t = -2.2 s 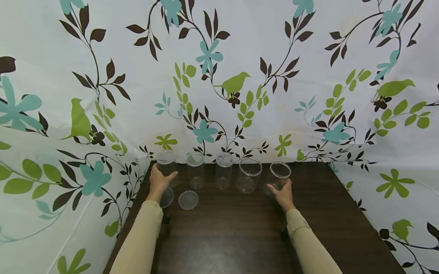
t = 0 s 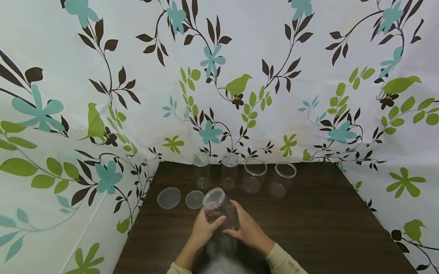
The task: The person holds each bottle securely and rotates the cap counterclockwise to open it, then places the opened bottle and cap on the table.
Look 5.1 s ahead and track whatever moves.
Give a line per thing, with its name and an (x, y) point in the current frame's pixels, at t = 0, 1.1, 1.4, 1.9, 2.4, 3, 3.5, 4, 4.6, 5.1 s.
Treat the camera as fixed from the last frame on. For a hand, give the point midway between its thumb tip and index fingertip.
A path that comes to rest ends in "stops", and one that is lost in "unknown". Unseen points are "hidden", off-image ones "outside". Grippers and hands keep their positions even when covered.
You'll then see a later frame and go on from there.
clear plastic jar: (223, 212) (221, 225) (220, 225) (221, 232) (223, 216) (223, 218) (220, 234) (221, 220) (224, 220) (221, 237)
round clear plastic lid: (214, 199) (211, 215) (209, 213) (211, 216) (213, 205) (215, 204) (210, 219) (212, 206) (217, 206) (211, 220)
left hand: (217, 213) (214, 215) (212, 212) (206, 216) (214, 206) (211, 206) (209, 217) (214, 206) (209, 208) (209, 219)
right hand: (224, 220) (221, 232) (221, 231) (218, 236) (222, 225) (222, 225) (218, 240) (221, 226) (221, 228) (219, 242)

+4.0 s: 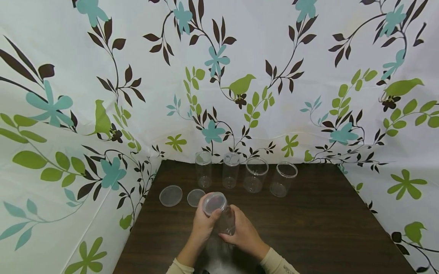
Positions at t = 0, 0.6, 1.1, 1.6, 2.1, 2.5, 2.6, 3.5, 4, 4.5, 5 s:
clear plastic jar: (223, 218) (225, 218) (223, 234) (222, 218) (222, 219) (225, 222) (225, 227) (223, 219) (225, 220) (223, 234) (222, 223)
round clear plastic lid: (214, 203) (219, 203) (213, 217) (213, 202) (213, 204) (219, 205) (217, 210) (215, 204) (220, 203) (215, 215) (215, 206)
left hand: (216, 203) (212, 205) (211, 216) (213, 203) (214, 205) (210, 206) (211, 207) (216, 205) (212, 203) (213, 212) (216, 207)
right hand: (223, 224) (222, 226) (221, 239) (221, 226) (221, 227) (222, 229) (222, 232) (220, 227) (221, 229) (219, 239) (219, 229)

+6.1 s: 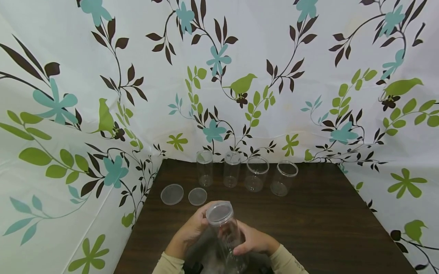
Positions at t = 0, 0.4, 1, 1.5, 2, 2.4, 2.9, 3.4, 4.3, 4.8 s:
clear plastic jar: (227, 232) (226, 221) (227, 219) (229, 230) (227, 227) (226, 219) (227, 219) (227, 235) (226, 218) (228, 227)
round clear plastic lid: (219, 212) (220, 206) (221, 201) (222, 210) (219, 209) (218, 204) (220, 203) (219, 214) (218, 204) (222, 208)
left hand: (220, 213) (218, 208) (218, 206) (213, 209) (217, 209) (216, 206) (214, 205) (215, 213) (217, 206) (212, 203)
right hand: (223, 242) (221, 227) (222, 225) (225, 240) (222, 233) (223, 226) (223, 227) (222, 244) (224, 224) (223, 231)

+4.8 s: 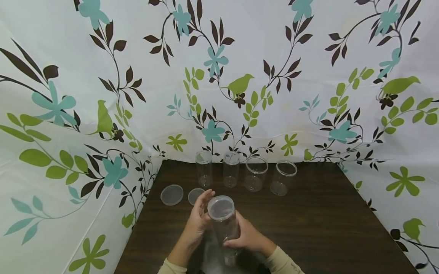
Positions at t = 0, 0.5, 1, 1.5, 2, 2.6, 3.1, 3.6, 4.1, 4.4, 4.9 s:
clear plastic jar: (226, 226) (227, 238) (224, 220) (226, 217) (228, 221) (227, 227) (226, 218) (229, 220) (228, 230) (227, 224) (226, 218)
round clear plastic lid: (221, 208) (218, 218) (217, 204) (217, 204) (222, 203) (220, 210) (219, 204) (225, 203) (222, 211) (221, 207) (220, 204)
left hand: (210, 202) (215, 216) (217, 205) (215, 206) (213, 205) (218, 213) (218, 210) (212, 207) (219, 211) stops
right hand: (222, 230) (223, 250) (222, 225) (226, 224) (224, 226) (222, 229) (223, 224) (224, 225) (222, 233) (221, 228) (224, 223)

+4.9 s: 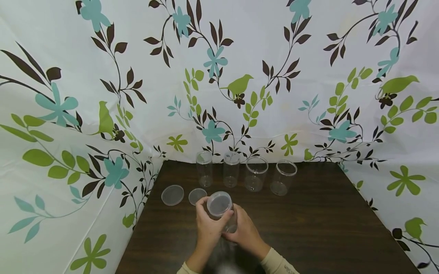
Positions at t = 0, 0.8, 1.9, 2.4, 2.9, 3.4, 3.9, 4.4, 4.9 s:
clear plastic jar: (226, 218) (228, 228) (229, 223) (228, 230) (226, 221) (228, 221) (228, 230) (226, 223) (228, 223)
round clear plastic lid: (219, 203) (222, 210) (223, 204) (222, 212) (219, 204) (222, 203) (220, 211) (219, 204) (204, 196)
left hand: (219, 207) (218, 210) (214, 204) (219, 212) (218, 208) (216, 204) (219, 211) (218, 206) (203, 196)
right hand: (224, 222) (223, 231) (224, 225) (223, 234) (220, 228) (222, 225) (221, 234) (221, 227) (224, 226)

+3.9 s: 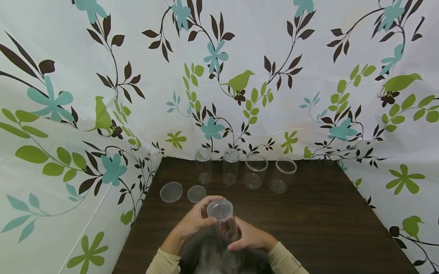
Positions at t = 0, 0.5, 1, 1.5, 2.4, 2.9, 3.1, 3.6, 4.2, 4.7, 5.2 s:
clear plastic jar: (227, 228) (226, 221) (227, 221) (237, 212) (269, 191) (281, 190) stops
round clear plastic lid: (220, 209) (219, 202) (203, 194) (192, 194) (210, 196) (214, 198) (215, 199) stops
left hand: (219, 210) (218, 204) (202, 194) (192, 190) (208, 197) (211, 199) (213, 201) (215, 205) (208, 192) (193, 172) (199, 161)
right hand: (220, 232) (221, 225) (223, 225) (234, 215) (270, 194) (281, 195) stops

